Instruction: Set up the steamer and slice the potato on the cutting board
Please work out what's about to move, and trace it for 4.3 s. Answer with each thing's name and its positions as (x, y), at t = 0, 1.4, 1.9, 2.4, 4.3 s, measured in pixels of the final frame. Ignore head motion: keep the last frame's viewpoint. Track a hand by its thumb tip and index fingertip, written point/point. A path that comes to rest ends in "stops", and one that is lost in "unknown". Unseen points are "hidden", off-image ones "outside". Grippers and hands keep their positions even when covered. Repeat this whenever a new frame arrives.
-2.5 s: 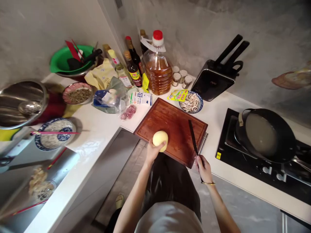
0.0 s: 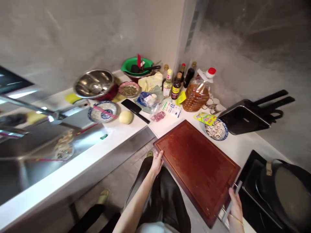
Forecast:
wooden cutting board: (197, 168) (29, 169) (26, 163) stops
chrome faucet spray head: (15, 133) (15, 133) (15, 133) hidden (43, 147)
right hand: (231, 189)/(229, 188) (63, 187)/(74, 187) (56, 182)/(66, 181) (57, 179)/(68, 178) (59, 177)/(69, 177)

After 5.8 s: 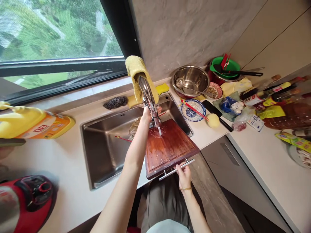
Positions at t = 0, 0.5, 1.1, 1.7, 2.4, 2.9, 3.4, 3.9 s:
wooden cutting board: (169, 147) (175, 157) (204, 178) outside outside outside (307, 175) (255, 143)
right hand: (178, 165)/(180, 167) (193, 178)/(196, 181) (257, 204)/(260, 209) outside outside/(303, 204) (308, 204)/(299, 207) outside/(310, 198) (240, 137)/(236, 133)

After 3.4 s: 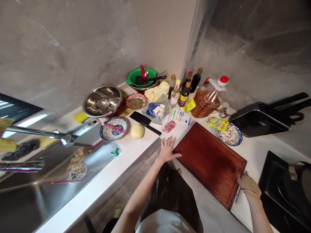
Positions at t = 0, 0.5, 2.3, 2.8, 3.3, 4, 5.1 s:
peeled potato: (138, 131) (135, 130) (73, 150) (84, 166) (81, 169) (63, 182) hidden
black cleaver: (144, 121) (144, 121) (95, 152) (94, 157) (75, 177) (82, 161) (94, 154)
wooden cutting board: (210, 161) (45, 177) stops
left hand: (180, 153)/(176, 138) (142, 131)/(137, 123) (65, 148)/(73, 141) (74, 165)/(87, 159) (71, 172)/(84, 166) (49, 184)/(70, 172) unknown
right hand: (237, 172)/(239, 175) (160, 141)/(159, 137) (90, 164)/(100, 165) (92, 170)/(103, 171) (85, 183)/(98, 179) (89, 167)/(101, 164) (94, 161)/(101, 167)

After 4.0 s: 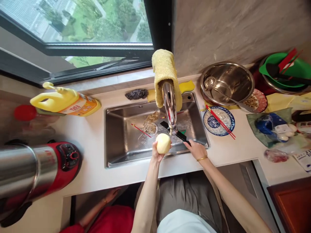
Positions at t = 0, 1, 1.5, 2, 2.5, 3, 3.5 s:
peeled potato: (163, 143) hidden hidden (225, 164) outside outside outside
black cleaver: (174, 131) (194, 136) (189, 136) (271, 183) outside outside outside
pair of red chopsticks: (220, 122) (220, 122) (220, 122) (220, 122) (220, 122) (220, 122) (214, 115)
right hand: (185, 144)/(189, 145) (199, 146)/(199, 154) (199, 156)/(201, 157) (288, 220)/(273, 212) outside outside (221, 124)/(218, 115)

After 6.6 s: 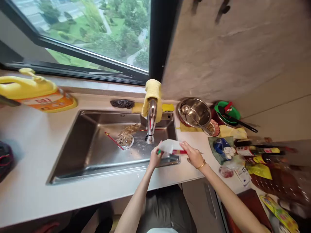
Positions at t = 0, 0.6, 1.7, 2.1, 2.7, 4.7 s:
blue and white patterned bowl: (170, 147) (190, 149) (200, 144) stops
pair of red chopsticks: (180, 152) (205, 151) (205, 143) stops
left hand: (163, 151)/(162, 144) (181, 143)/(179, 146) (215, 181)/(215, 175) outside outside/(265, 226) outside/(262, 224)
right hand: (188, 152)/(180, 143) (200, 150)/(199, 148) (224, 199)/(227, 188) outside outside unknown

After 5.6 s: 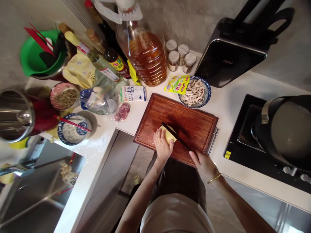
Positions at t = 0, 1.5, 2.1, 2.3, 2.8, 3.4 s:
black cleaver: (175, 135) (170, 124) (170, 124) (167, 125) (174, 131) (173, 133)
right hand: (191, 152)/(189, 154) (181, 136)/(182, 145) (179, 135)/(180, 144) (178, 136)/(180, 145) (185, 139)/(186, 149) (187, 147)/(187, 157)

